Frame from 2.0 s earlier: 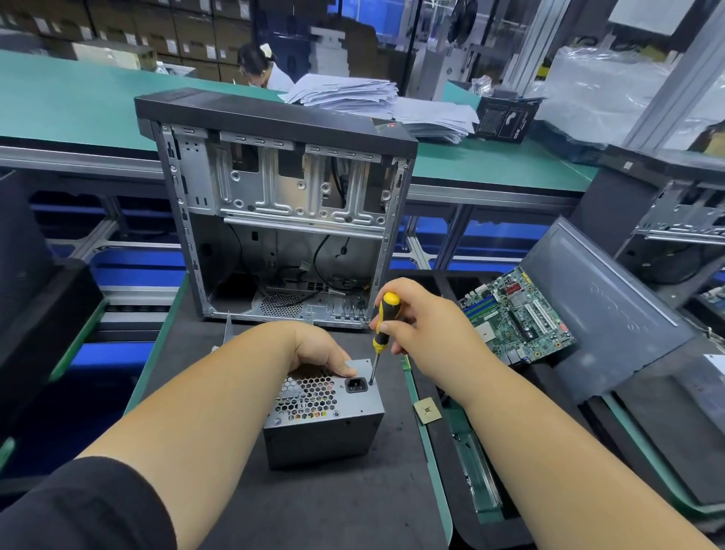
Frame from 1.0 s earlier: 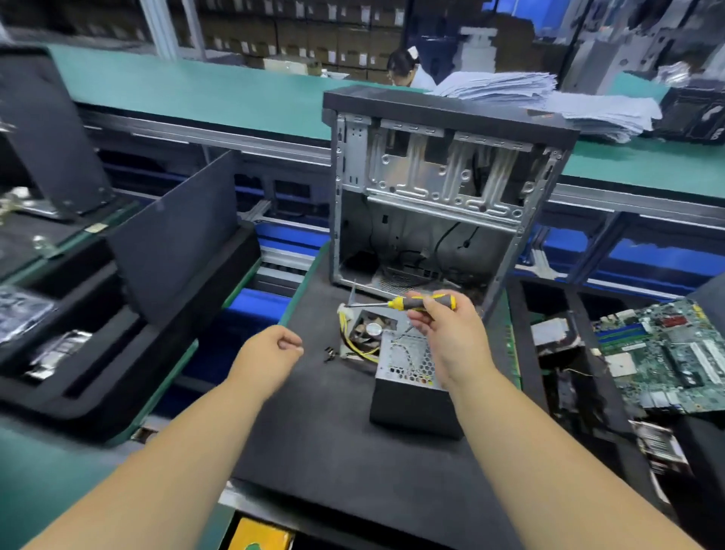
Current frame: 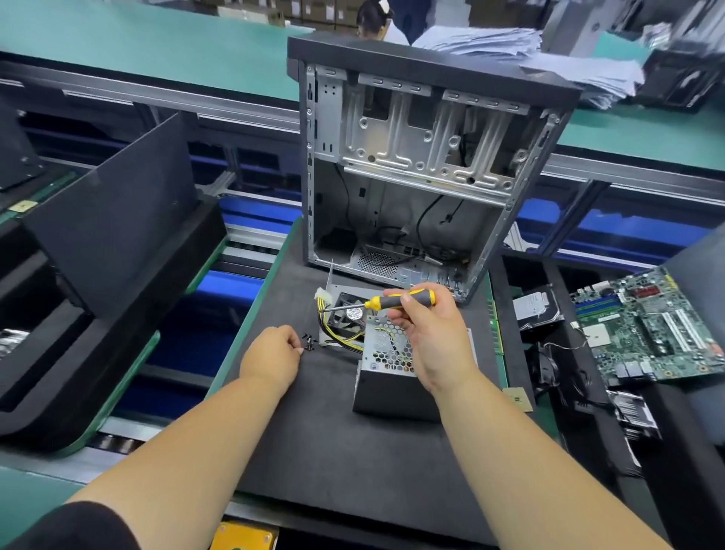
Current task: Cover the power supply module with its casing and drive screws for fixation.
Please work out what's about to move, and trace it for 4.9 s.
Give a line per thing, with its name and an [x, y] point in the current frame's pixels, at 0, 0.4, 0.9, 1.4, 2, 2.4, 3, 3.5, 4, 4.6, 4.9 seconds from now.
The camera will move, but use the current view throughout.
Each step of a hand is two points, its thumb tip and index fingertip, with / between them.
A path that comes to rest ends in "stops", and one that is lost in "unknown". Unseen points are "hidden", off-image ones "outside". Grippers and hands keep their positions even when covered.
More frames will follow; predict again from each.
yellow and black screwdriver: [377, 303] [378, 304] [381, 300] [462, 263] [569, 328] [575, 333] [498, 271] [486, 296] [484, 306] [473, 309] [470, 308]
small black screw: hidden hidden [292, 336] [348, 282] [468, 336] [469, 339] [425, 290] [447, 341] [451, 352] stops
left hand: [295, 346]/[295, 350] [291, 353]/[290, 342] [290, 336]/[289, 340] [345, 286]/[351, 290] [463, 333]/[467, 341] [463, 333]/[470, 341] [419, 286]/[428, 299] [422, 353]/[445, 328] [436, 359]/[445, 347] [435, 362]/[442, 349] [424, 342]/[443, 328]
right hand: [404, 297]/[407, 293] [403, 297]/[405, 293] [407, 294]/[410, 293] [499, 255]/[507, 252] [607, 313]/[616, 308] [610, 319]/[622, 308] [532, 260]/[537, 248] [492, 270]/[499, 261] [482, 283]/[490, 273] [450, 284]/[495, 281] [464, 279]/[469, 274]

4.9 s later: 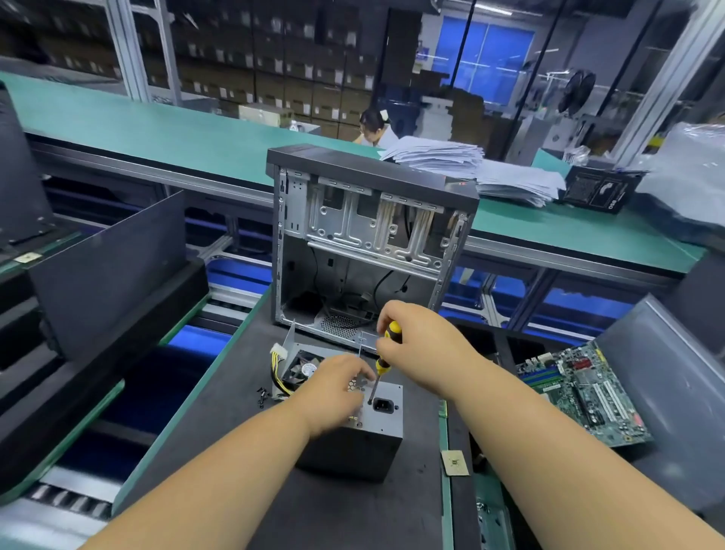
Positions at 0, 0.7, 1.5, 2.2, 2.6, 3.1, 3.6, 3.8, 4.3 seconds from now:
left hand: [356, 395]/[374, 382] [374, 389]/[369, 394] [370, 389]/[367, 396] [373, 388]/[374, 393] [369, 389]/[365, 391] [371, 390]/[371, 393] stops
right hand: [380, 336]/[384, 333] [386, 338]/[380, 335] [374, 323]/[378, 308] [369, 321]/[374, 314] [376, 325]/[373, 296] [374, 328]/[373, 299] [375, 327]/[375, 308] [373, 325]/[378, 310] [368, 328]/[373, 318]

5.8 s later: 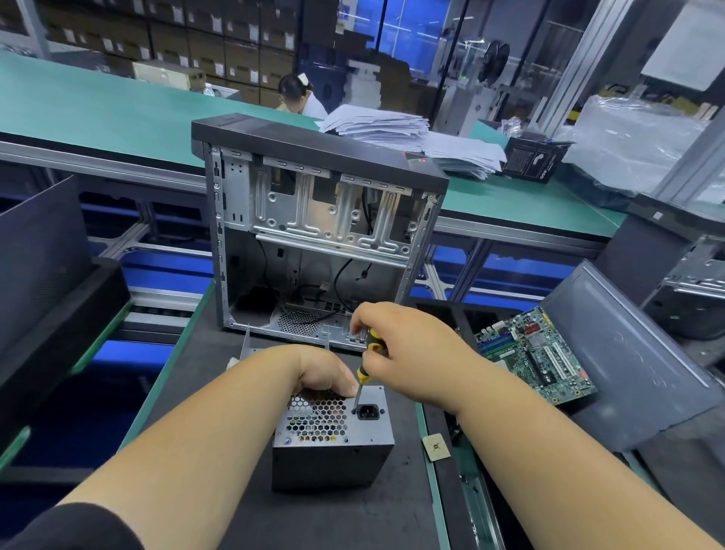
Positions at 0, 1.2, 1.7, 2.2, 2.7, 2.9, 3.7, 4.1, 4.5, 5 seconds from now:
yellow and black screwdriver: [364, 372] [364, 374] [363, 370] [398, 344] [381, 366] [382, 376] [425, 452] [427, 465] [415, 422] [418, 389]
grey metal power supply unit: [332, 440] [332, 440] [332, 440] [332, 440] [335, 436] [337, 439] [369, 468] [366, 477] [362, 473] [362, 473]
black cooling fan: hidden hidden hidden hidden [275, 375] [275, 375] [275, 375] [275, 375] [275, 375] [282, 361]
left hand: [347, 392]/[341, 393] [348, 395]/[350, 399] [348, 393]/[338, 398] [331, 354]/[338, 358] [293, 401]/[279, 411] [296, 418]/[288, 418] [327, 497]/[327, 492] [322, 529]/[321, 517] [292, 427]/[292, 414] [301, 378]/[285, 356]
right hand: [362, 349]/[353, 333] [357, 334]/[372, 340] [366, 315]/[375, 327] [435, 311]/[430, 339] [376, 380]/[387, 389] [368, 395]/[392, 400] [411, 479]/[427, 485] [411, 482]/[444, 492] [402, 430]/[404, 458] [411, 388]/[395, 402]

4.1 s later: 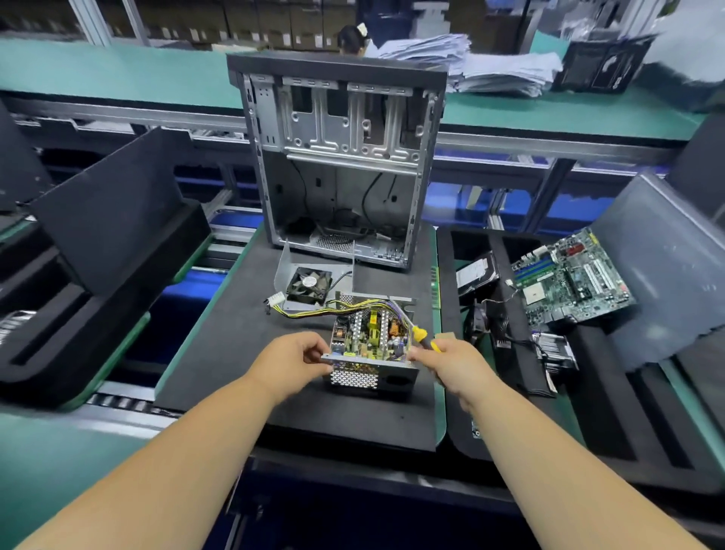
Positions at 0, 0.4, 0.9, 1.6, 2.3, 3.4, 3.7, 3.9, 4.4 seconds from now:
yellow and black screwdriver: [420, 335] [409, 297] [417, 274] [418, 270] [393, 290] [386, 339] stops
black cooling fan: [309, 284] [309, 284] [313, 269] [320, 245] [345, 305] [354, 357] stops
left hand: [331, 372]/[329, 361] [309, 298]/[310, 289] [328, 277]/[316, 261] [327, 255]/[308, 226] [362, 319]/[338, 255] [338, 338]/[333, 346] stops
right hand: [406, 346]/[434, 356] [397, 302]/[398, 325] [409, 273]/[397, 286] [406, 279]/[401, 273] [359, 293]/[374, 297] [371, 346]/[390, 345] [372, 348]/[388, 343] [370, 354]/[386, 347] [374, 342]/[385, 347]

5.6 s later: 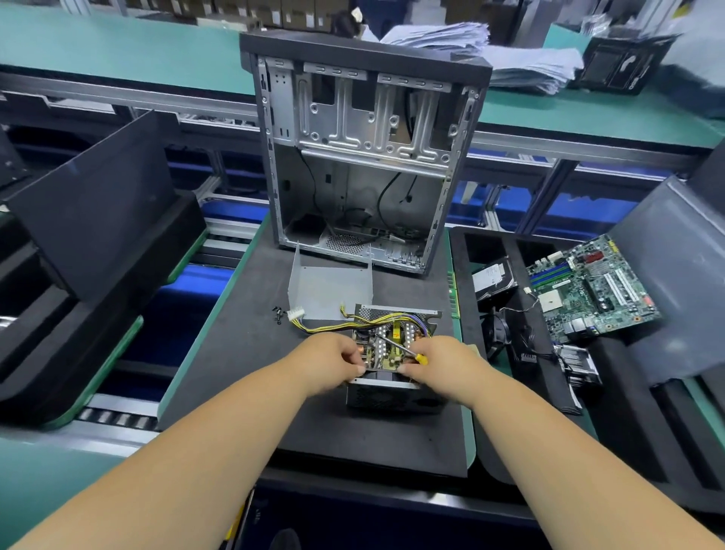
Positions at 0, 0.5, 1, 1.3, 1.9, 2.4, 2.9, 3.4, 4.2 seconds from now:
yellow and black screwdriver: [420, 359] [396, 290] [346, 259] [346, 263] [357, 247] [351, 213] [357, 228] [371, 254] [438, 340]
small black screw: hidden hidden hidden [274, 305] [260, 283] [302, 235] [312, 238] [322, 240] [397, 298]
left hand: [360, 368]/[358, 373] [272, 309]/[279, 308] [262, 309]/[271, 300] [272, 311]/[278, 303] [255, 287]/[261, 280] [297, 241]/[303, 234] [309, 238]/[315, 236] [318, 243]/[324, 236] [373, 390]/[371, 374]
right hand: [402, 365]/[421, 372] [393, 300]/[392, 285] [350, 263]/[348, 256] [350, 266]/[348, 258] [364, 261]/[365, 250] [363, 208]/[365, 209] [369, 220]/[370, 224] [383, 260]/[384, 253] [452, 347]/[442, 354]

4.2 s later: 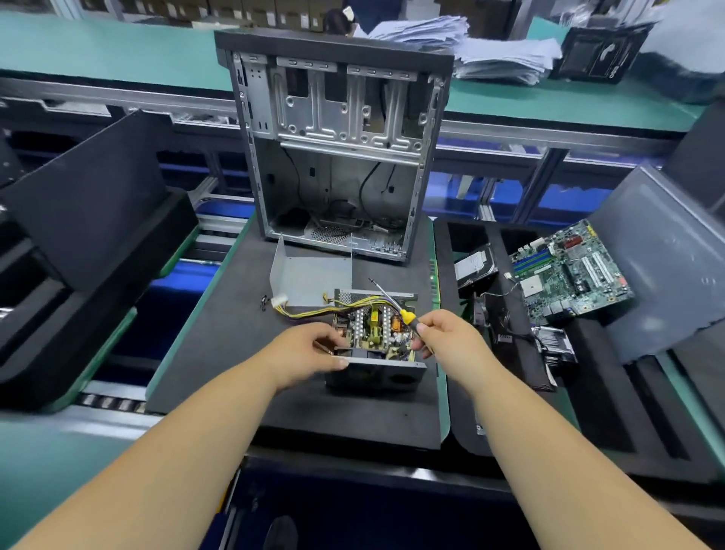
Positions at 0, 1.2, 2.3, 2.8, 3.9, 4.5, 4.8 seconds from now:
yellow and black screwdriver: [409, 318] [418, 302] [410, 258] [423, 241] [411, 236] [402, 236] [401, 239]
grey metal power supply unit: [376, 344] [376, 345] [375, 330] [372, 329] stops
black cooling fan: [362, 356] [357, 362] [361, 312] stops
small black screw: [369, 279] [379, 261] [383, 225] [387, 206] [371, 262] [370, 265] [369, 268]
left hand: [347, 366]/[345, 351] [334, 348]/[331, 334] [339, 289]/[343, 297] [365, 271]/[350, 288] [373, 296]/[377, 298] stops
right hand: [422, 325]/[412, 331] [430, 307]/[420, 313] [420, 261]/[412, 270] [434, 248]/[430, 247] [418, 226]/[416, 231] [405, 228]/[406, 231] [404, 229]/[407, 232]

